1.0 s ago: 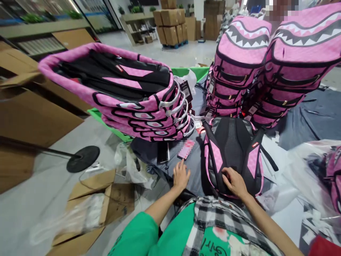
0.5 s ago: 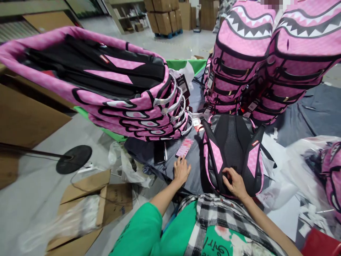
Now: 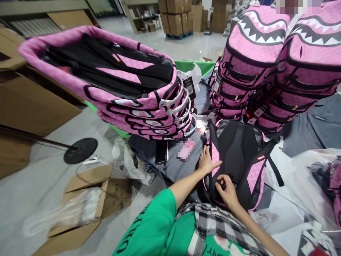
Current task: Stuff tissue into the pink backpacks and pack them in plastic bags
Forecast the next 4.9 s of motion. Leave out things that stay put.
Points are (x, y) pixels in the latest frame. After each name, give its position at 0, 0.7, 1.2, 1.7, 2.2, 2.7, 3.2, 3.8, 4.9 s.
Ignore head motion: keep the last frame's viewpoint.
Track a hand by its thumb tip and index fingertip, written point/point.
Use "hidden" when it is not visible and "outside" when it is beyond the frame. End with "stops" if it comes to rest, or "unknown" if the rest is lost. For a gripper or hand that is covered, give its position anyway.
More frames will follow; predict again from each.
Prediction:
pink shark backpack with black back panel: (235, 162) (237, 155) (236, 154) (235, 155) (235, 159) (233, 156) (234, 155) (232, 159) (236, 159)
left hand: (221, 161)/(209, 145) (213, 133)/(215, 133) (190, 159)/(190, 156) (205, 143)/(202, 139) (212, 117)/(210, 120) (209, 117)/(208, 119) (211, 114)/(212, 118) (240, 120)/(239, 118) (270, 148)/(267, 148)
right hand: (218, 182)/(218, 181) (216, 172)/(222, 175) (216, 169)/(222, 174) (215, 170)/(219, 173) (221, 151)/(223, 154) (212, 123)/(213, 128) (217, 122)/(216, 123) (226, 174)/(224, 179) (264, 152)/(266, 152)

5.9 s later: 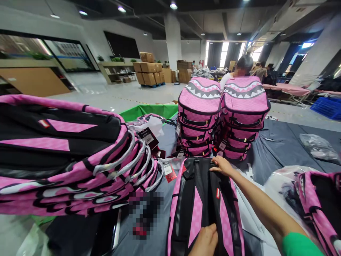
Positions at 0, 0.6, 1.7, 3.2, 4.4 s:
pink shark backpack with black back panel: (205, 208) (206, 206) (209, 214) (212, 201) (207, 204)
left hand: (221, 230)/(222, 242) (195, 159)/(196, 159) (209, 179)/(206, 170) (224, 229)/(220, 222) (204, 219)/(205, 202)
right hand: (209, 170)/(212, 164) (212, 174)/(213, 165) (209, 179)/(215, 173) unknown

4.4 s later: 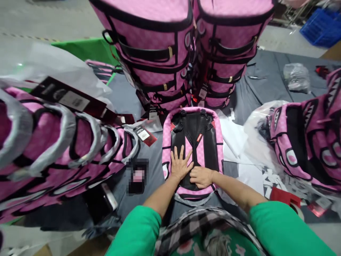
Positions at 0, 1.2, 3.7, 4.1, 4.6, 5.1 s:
pink shark backpack with black back panel: (193, 153) (192, 165) hidden (15, 169) stops
pink shark backpack with black back panel: (147, 25) (147, 25) (147, 25) (147, 25) outside (279, 31)
left hand: (192, 164)/(191, 152) (192, 152)/(191, 139) unknown
right hand: (194, 185)/(192, 183) (202, 144)/(203, 136) (142, 171)/(146, 169) (167, 163)/(166, 167) (151, 48)/(150, 42) unknown

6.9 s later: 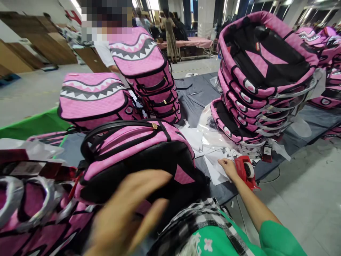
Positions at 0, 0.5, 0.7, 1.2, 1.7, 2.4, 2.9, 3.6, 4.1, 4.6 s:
pink shark backpack with black back panel: (139, 167) (139, 167) (139, 167) (139, 167) (139, 167) (139, 167) (139, 167) (139, 185) (138, 195) (141, 219)
white tissue paper sheet: (214, 168) (210, 184) (204, 176) (202, 171) (124, 201) (114, 153) (117, 157) (115, 172) (118, 215) (110, 252)
left hand: (161, 195)/(162, 174) (209, 181)/(205, 188) (209, 183)/(204, 173) (198, 184)/(201, 188) (60, 188)/(88, 183) (63, 135)/(86, 149) (11, 123)/(10, 114) (74, 165)/(93, 143) (52, 232)/(80, 199) outside/(72, 238)
right hand: (217, 158)/(222, 165) (217, 169)/(217, 174) (204, 166)/(206, 169) (234, 173)/(223, 169) (153, 151)/(165, 151) (111, 115)/(112, 117) (109, 133)/(115, 129) (117, 148)/(113, 132) (140, 176)/(127, 166) (128, 243)/(140, 209)

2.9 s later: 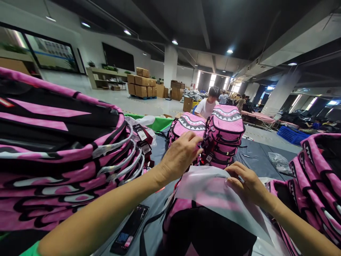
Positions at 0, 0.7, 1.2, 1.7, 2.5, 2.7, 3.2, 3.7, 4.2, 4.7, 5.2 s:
pink shark backpack with black back panel: (210, 220) (210, 233) (208, 245) outside outside outside (216, 251) (217, 247) (221, 255) outside outside
white tissue paper sheet: (218, 196) (229, 215) outside outside outside outside (228, 237) (233, 207) (240, 217) outside outside
left hand: (202, 151)/(204, 148) (216, 191)/(216, 178) (209, 238)/(209, 219) outside/(202, 251) outside outside (229, 240)/(213, 223) (225, 235)/(227, 203) (225, 223)/(223, 209) outside outside
right hand: (226, 178)/(224, 174) (238, 197)/(232, 181) (257, 240)/(244, 219) outside outside outside (248, 224)/(258, 226) (248, 213)/(256, 214) (257, 226)/(257, 226) outside outside

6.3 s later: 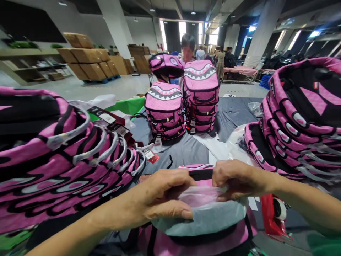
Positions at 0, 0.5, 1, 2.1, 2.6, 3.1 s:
pink shark backpack with black back panel: (197, 217) (218, 206) (223, 202) (195, 188) (193, 180) (195, 173)
white tissue paper sheet: (202, 212) (216, 202) (217, 194) (204, 201) (197, 185) (198, 158)
left hand: (196, 214)/(190, 198) (193, 203)/(188, 201) unknown
right hand: (218, 201)/(225, 193) (229, 195)/(215, 193) (224, 187)/(214, 189) (234, 198)/(238, 205) (235, 185)/(228, 192) (228, 163)/(222, 168)

